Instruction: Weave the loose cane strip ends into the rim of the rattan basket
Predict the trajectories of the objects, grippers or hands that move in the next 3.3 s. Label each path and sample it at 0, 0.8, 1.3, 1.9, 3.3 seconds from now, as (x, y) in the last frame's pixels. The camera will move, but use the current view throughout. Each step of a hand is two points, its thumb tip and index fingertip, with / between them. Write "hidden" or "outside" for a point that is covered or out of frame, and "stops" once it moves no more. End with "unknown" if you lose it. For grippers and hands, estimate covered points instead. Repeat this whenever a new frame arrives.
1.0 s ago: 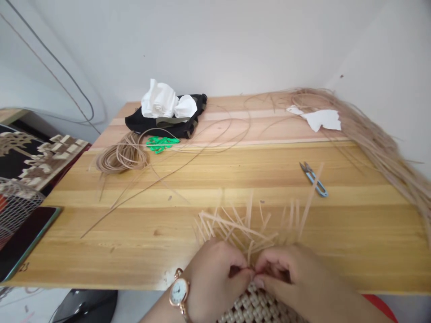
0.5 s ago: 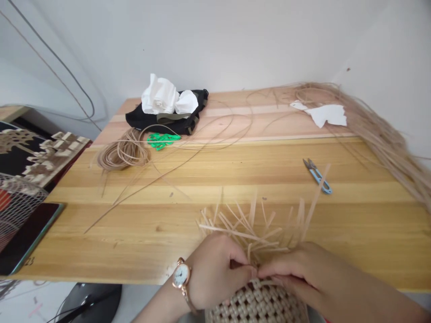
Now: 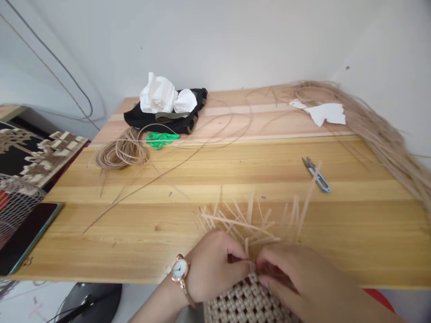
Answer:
left hand: (252, 264)/(238, 287) (250, 255)/(251, 263) (253, 260)/(255, 263) (254, 256)/(256, 265) (254, 273)/(259, 275)
right hand: (270, 276)/(265, 283) (268, 273)/(256, 275) (263, 267)/(259, 278) (260, 270)/(258, 277) (269, 288)/(271, 296)

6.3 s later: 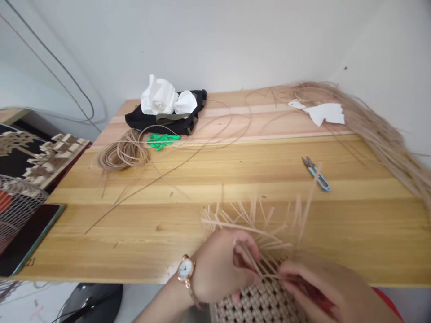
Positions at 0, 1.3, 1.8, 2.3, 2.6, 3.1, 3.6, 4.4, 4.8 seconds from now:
woven rattan basket: (259, 289) (249, 272) (250, 275) (245, 279) (243, 283) (244, 289) (249, 288) (247, 282) (248, 287)
left hand: (262, 286)/(258, 266) (255, 253)/(258, 254) (261, 259)/(264, 260) (261, 256)/(261, 255) (262, 262)/(260, 259) (258, 264)/(255, 259) (260, 275)/(253, 253) (256, 258)/(249, 246) (252, 275)/(255, 280)
right hand: (296, 275)/(284, 279) (328, 251)/(303, 243) (314, 250)/(291, 240) (274, 281)/(283, 304) (258, 282)/(265, 300) (265, 267)/(266, 277) (265, 263)/(271, 281) (259, 263)/(263, 262) (260, 254)/(258, 257)

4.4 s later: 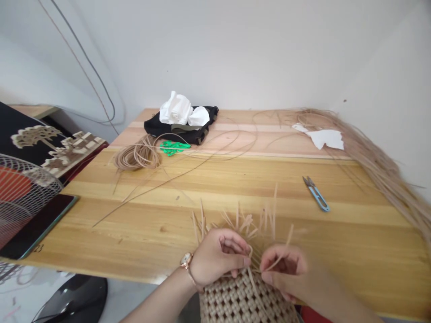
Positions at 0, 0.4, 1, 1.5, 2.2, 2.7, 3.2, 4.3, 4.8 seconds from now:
woven rattan basket: (245, 289) (246, 295) (245, 297) (240, 298) (241, 302) (244, 300) (239, 303) (245, 300) (242, 299)
left hand: (255, 266)/(249, 255) (250, 283)/(253, 288) (259, 289)/(254, 258) (255, 282)/(253, 278) (252, 280)/(256, 283) (257, 285)/(258, 284) (255, 286)/(257, 287) (260, 292)/(256, 286) (261, 293)/(251, 281)
right hand: (257, 271)/(261, 272) (259, 263)/(257, 266) (264, 260)/(259, 266) (274, 298)/(272, 313) (274, 299)/(256, 296) (277, 277)/(253, 253) (257, 298)/(243, 301) unknown

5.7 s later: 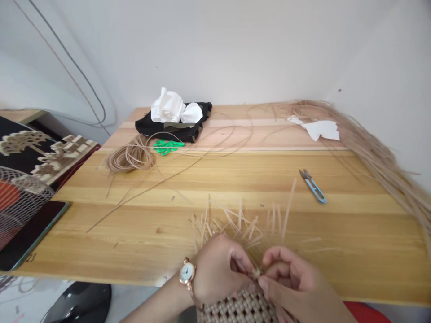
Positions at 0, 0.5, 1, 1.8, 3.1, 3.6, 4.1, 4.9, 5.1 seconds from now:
left hand: (258, 291)/(253, 286) (255, 293)/(250, 295) (263, 307)/(258, 296) (257, 264)/(240, 291) (257, 262)/(247, 292) (257, 262)/(249, 292) (260, 271)/(239, 289) (254, 274)/(229, 287) (252, 277)/(226, 289)
right hand: (257, 276)/(261, 273) (257, 281)/(253, 284) (268, 260)/(244, 253) (268, 283)/(262, 280) (273, 282)/(259, 281) (265, 280)/(261, 305) unknown

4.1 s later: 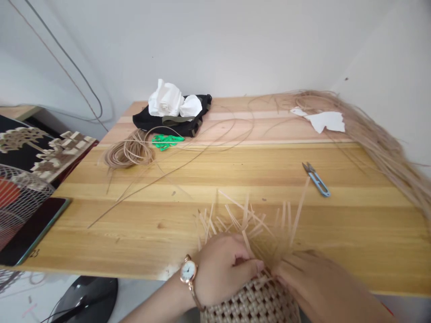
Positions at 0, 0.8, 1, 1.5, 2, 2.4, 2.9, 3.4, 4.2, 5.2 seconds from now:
woven rattan basket: (251, 293) (249, 297) (248, 297) (242, 297) (244, 294) (244, 295) (244, 295) (244, 296) (247, 300) (244, 301)
left hand: (262, 265)/(241, 283) (256, 268)/(231, 281) (254, 271)/(228, 283) unknown

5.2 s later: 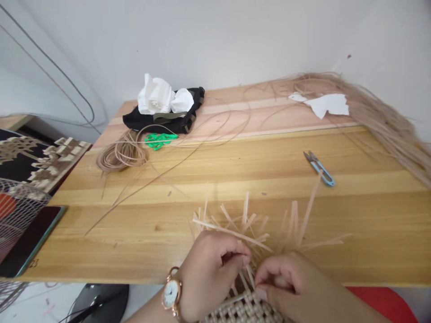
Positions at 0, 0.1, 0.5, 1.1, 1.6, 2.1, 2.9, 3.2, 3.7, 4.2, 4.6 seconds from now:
woven rattan basket: (245, 303) (245, 301) (241, 277) (243, 282) (238, 284) (242, 289) (238, 296) (233, 290) (230, 281) (231, 287) (237, 291)
left hand: (244, 257)/(250, 269) (240, 253)/(245, 264) (220, 234)/(216, 244) (265, 275)/(263, 271) (259, 271)/(260, 268) (262, 278)/(259, 272) (255, 286)/(250, 269) (246, 279)/(242, 271) (252, 265)/(247, 257) (250, 275)/(257, 286) (253, 277)/(256, 254)
right hand: (260, 291)/(258, 300) (264, 290)/(258, 296) (332, 263)/(291, 252) (282, 247)/(270, 243) (266, 274)/(271, 276) (254, 249)/(250, 259) (253, 281)/(252, 282) (244, 277)/(245, 268) (254, 256)/(256, 262) (253, 243)/(257, 251) (255, 244)/(262, 258)

